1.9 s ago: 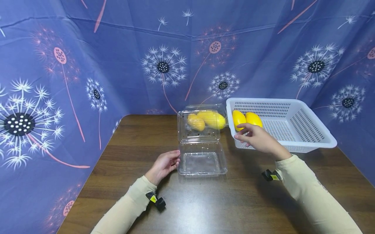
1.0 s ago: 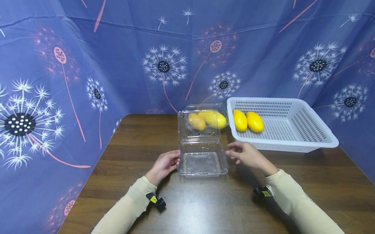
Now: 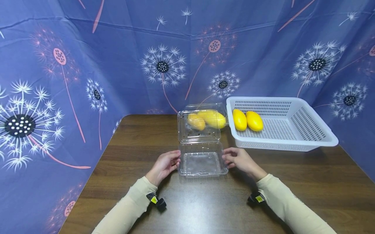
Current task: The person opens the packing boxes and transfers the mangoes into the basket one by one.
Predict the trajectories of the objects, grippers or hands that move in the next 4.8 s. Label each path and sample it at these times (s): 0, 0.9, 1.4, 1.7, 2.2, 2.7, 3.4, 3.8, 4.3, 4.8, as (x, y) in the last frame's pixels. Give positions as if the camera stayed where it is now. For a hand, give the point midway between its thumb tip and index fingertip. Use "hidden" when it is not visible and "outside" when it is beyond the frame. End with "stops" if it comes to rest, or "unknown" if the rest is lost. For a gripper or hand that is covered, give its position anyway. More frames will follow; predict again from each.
empty open clear plastic box: (202, 146) (200, 146) (190, 143) (178, 138) (166, 137) (155, 138) (149, 137) stops
left hand: (183, 155) (182, 153) (172, 149) (161, 144) (146, 140) (134, 139) (129, 138) (128, 138) (126, 138) (123, 137)
right hand: (226, 156) (225, 157) (214, 153) (201, 148) (186, 142) (172, 142) (165, 140) stops

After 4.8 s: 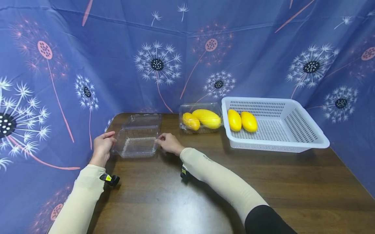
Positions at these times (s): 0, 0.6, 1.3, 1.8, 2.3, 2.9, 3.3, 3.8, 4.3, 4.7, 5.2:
left hand: (115, 137) (120, 129) (132, 124) (142, 120) (157, 120) (174, 118) (181, 117) (187, 119) (188, 121) (181, 121) (179, 121)
right hand: (159, 141) (165, 138) (173, 133) (181, 127) (191, 117) (202, 111) (208, 113) (209, 117) (209, 116) (210, 111) (211, 110)

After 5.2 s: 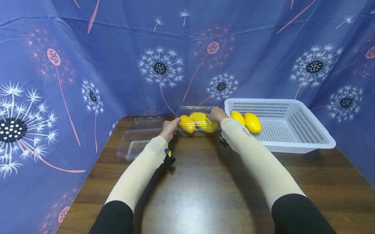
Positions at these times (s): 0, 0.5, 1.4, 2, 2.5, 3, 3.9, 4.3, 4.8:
clear plastic box of two mangoes: (197, 121) (196, 121) (195, 122) (195, 120) (194, 118) (193, 118) (194, 127) (197, 136) (199, 149)
left hand: (182, 123) (180, 122) (179, 121) (179, 121) (178, 119) (178, 119) (176, 130) (176, 140) (177, 155)
right hand: (214, 112) (215, 117) (213, 120) (214, 115) (214, 113) (215, 110) (220, 121) (224, 131) (228, 148)

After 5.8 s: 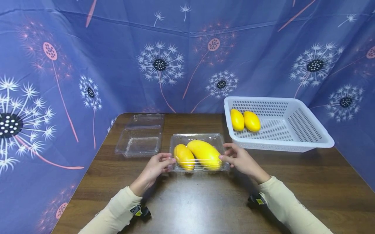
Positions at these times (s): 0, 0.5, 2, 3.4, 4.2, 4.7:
left hand: (176, 159) (175, 161) (185, 175) (219, 175) (229, 174) (228, 173)
right hand: (225, 153) (226, 153) (228, 171) (232, 172) stops

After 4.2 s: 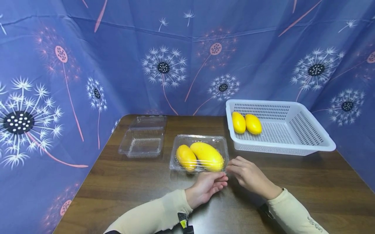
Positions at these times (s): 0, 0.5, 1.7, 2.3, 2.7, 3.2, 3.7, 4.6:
left hand: (230, 175) (229, 174) (224, 174) (224, 175) (224, 174) (217, 171) (211, 167) (197, 165)
right hand: (234, 172) (232, 172) (225, 172) (227, 161) (229, 164) stops

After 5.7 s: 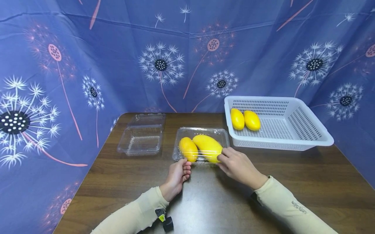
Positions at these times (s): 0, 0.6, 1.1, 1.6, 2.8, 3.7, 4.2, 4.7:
right hand: (222, 164) (206, 158) (199, 158) (191, 158) (194, 146) (206, 147) stops

